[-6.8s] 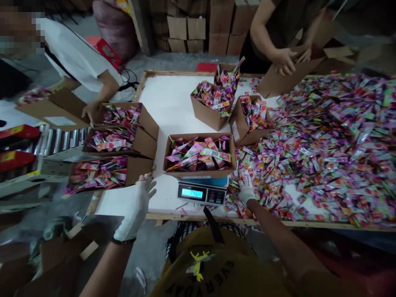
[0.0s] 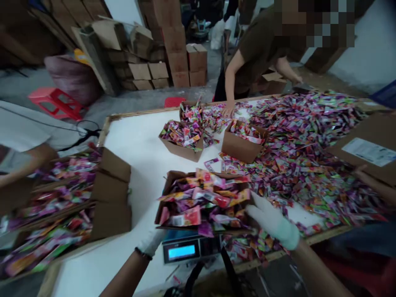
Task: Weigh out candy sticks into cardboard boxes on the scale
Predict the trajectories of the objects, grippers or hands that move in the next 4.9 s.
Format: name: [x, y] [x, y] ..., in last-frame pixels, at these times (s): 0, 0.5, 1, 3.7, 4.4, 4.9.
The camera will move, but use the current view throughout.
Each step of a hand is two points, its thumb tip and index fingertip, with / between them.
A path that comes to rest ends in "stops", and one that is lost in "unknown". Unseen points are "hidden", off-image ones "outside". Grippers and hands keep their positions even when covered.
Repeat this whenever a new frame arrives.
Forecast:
open cardboard box of candy sticks: [204, 202] [180, 217] stops
handful of purple and orange candy sticks: hidden hidden hidden [223, 215] [220, 227] hidden
right hand: [246, 207]/[237, 197] [218, 202]/[219, 183] [169, 227]/[173, 202] [213, 247]/[215, 221] [213, 262]/[208, 227] [259, 222]/[256, 197]

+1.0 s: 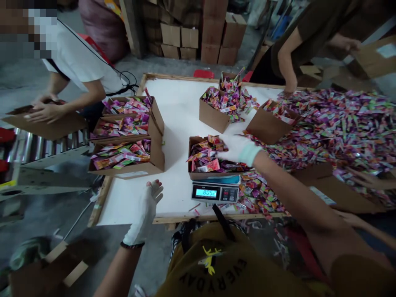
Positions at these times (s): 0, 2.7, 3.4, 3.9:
right hand: [217, 155]/[219, 142] [274, 150]/[272, 141] [279, 151]/[273, 137] [277, 176]/[276, 161]

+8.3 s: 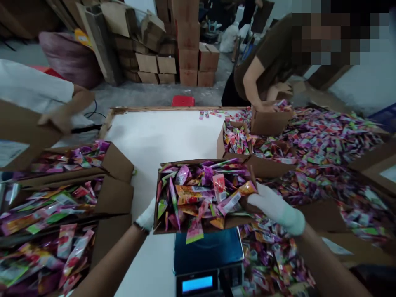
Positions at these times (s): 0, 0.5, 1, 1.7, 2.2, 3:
open cardboard box of candy sticks: [206, 196] [221, 245] [221, 245] [223, 242] [224, 237] [224, 237]
large bunch of colorful candy sticks: hidden hidden [223, 236] [321, 244] hidden hidden
right hand: [248, 197]/[243, 196] [275, 239]/[270, 204] [230, 268]/[215, 215] [313, 260]/[315, 241] [305, 265]/[306, 208] [258, 255]/[254, 237]

